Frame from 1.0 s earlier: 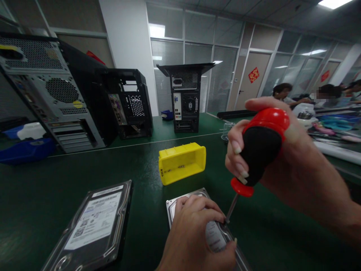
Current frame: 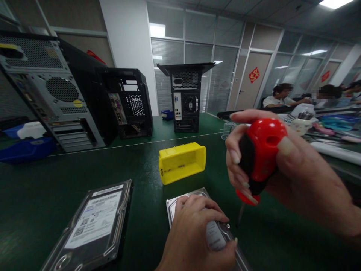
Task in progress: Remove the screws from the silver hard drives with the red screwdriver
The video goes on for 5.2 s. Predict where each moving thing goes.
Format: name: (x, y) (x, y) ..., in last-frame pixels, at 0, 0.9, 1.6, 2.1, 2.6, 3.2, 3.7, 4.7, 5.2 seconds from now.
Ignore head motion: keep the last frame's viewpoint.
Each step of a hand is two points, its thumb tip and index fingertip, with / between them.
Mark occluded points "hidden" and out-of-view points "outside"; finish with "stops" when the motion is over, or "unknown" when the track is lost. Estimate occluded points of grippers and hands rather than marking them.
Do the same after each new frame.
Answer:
red and black screwdriver: (257, 166) hidden (287, 215) stops
small silver screw: (228, 226) (228, 226) hidden hidden (224, 208) (221, 223) (220, 220) hidden hidden
left hand: (229, 243)/(231, 224) (230, 243)/(233, 225) (231, 244)/(232, 226) (232, 243)/(232, 225) (222, 237)/(222, 209) (222, 237)/(217, 195) (222, 239)/(218, 192) (228, 239)/(222, 199) (228, 240)/(224, 202)
right hand: (283, 144)/(239, 117) (248, 206)/(234, 200) (242, 224)/(228, 218) (249, 233)/(234, 223) (235, 221)/(225, 218) (239, 235)/(218, 231) (238, 236)/(220, 223) (236, 230)/(222, 224) (237, 233)/(223, 227)

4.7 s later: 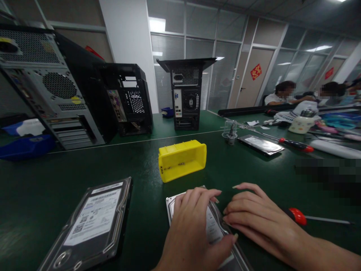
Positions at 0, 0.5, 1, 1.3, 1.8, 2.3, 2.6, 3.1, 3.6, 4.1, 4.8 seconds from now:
red and black screwdriver: (290, 216) (290, 216) (290, 216) (290, 216) (290, 216) (290, 216) (288, 215) (295, 146) hidden hidden hidden
left hand: (228, 238)/(222, 197) (228, 239)/(224, 200) (229, 239)/(231, 220) (229, 240)/(233, 221) (229, 240)/(231, 222) (231, 240)/(231, 222) (225, 234)/(233, 223) (218, 233)/(234, 223) (215, 235)/(230, 226) stops
right hand: (237, 228)/(223, 223) (237, 231)/(223, 225) (240, 234)/(222, 222) (240, 234)/(221, 222) (240, 233)/(221, 223) (282, 205)/(260, 181) (300, 222)/(275, 198) (291, 162)/(273, 155) (271, 177)/(255, 158) (266, 178)/(250, 158) (244, 189)/(245, 164)

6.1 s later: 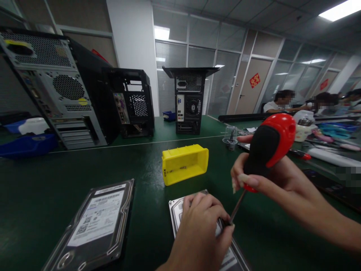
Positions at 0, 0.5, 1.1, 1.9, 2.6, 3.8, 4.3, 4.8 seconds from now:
red and black screwdriver: (260, 160) (257, 157) (272, 164) (265, 162) (271, 164) (278, 168) (278, 164) (273, 163)
small silver screw: hidden hidden hidden hidden (233, 237) hidden hidden (231, 226)
left hand: (228, 228)/(232, 227) (229, 229)/(232, 230) (234, 234)/(235, 229) (231, 223)/(230, 206) (166, 200)/(168, 204) (248, 245)/(236, 228) (243, 235)/(234, 230) (237, 239)/(235, 229)
right hand: (244, 175)/(236, 142) (253, 169)/(239, 147) (250, 183)/(245, 187) (258, 179)/(238, 170) (257, 178)/(239, 173) (247, 182)/(249, 172) (268, 164)/(245, 143) (264, 168)/(244, 140)

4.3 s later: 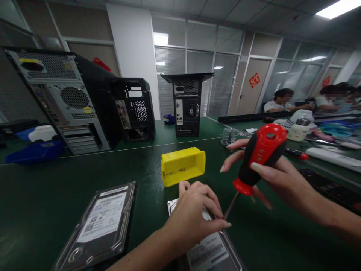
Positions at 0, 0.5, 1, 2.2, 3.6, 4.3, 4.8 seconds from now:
red and black screwdriver: (253, 166) (250, 165) (249, 165) (249, 164) (250, 163) (241, 164) (242, 164)
left hand: (234, 230)/(226, 226) (228, 234)/(226, 225) (207, 185)/(204, 186) (226, 226)/(227, 203) (231, 228)/(232, 217) (231, 230)/(231, 225) (230, 231)/(229, 225)
right hand: (249, 165)/(231, 146) (246, 169)/(231, 144) (249, 168)/(241, 134) (248, 167)/(240, 131) (241, 172)/(242, 144) (246, 171)/(235, 147) (238, 175)/(231, 151)

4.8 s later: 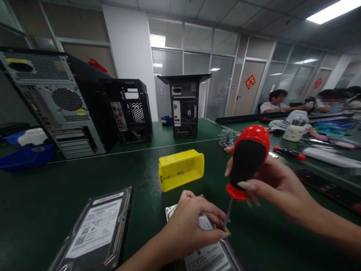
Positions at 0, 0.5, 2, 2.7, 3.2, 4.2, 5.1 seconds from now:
right hand: (239, 182)/(231, 156) (228, 180)/(238, 120) (271, 150)/(239, 134) (275, 142)/(229, 136) (260, 151)/(235, 142) (261, 153)/(227, 132) (272, 159)/(225, 140)

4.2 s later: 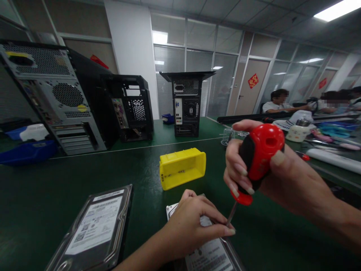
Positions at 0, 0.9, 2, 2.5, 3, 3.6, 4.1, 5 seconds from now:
red and black screwdriver: (253, 170) (254, 171) (247, 170) (244, 169) (242, 167) (244, 166) (240, 167) (238, 167)
left hand: (238, 239)/(236, 234) (239, 238)/(234, 231) (237, 236)/(237, 232) (236, 237)/(238, 232) (237, 233)/(232, 224) (236, 232)/(234, 226) (239, 235)/(237, 228) (235, 233)/(236, 227)
right hand: (274, 152)/(235, 129) (287, 158)/(233, 138) (271, 154)/(226, 131) (250, 164)/(226, 141) (271, 145)/(221, 131) (252, 157)/(228, 144) (255, 152)/(217, 138) (249, 150)/(217, 139)

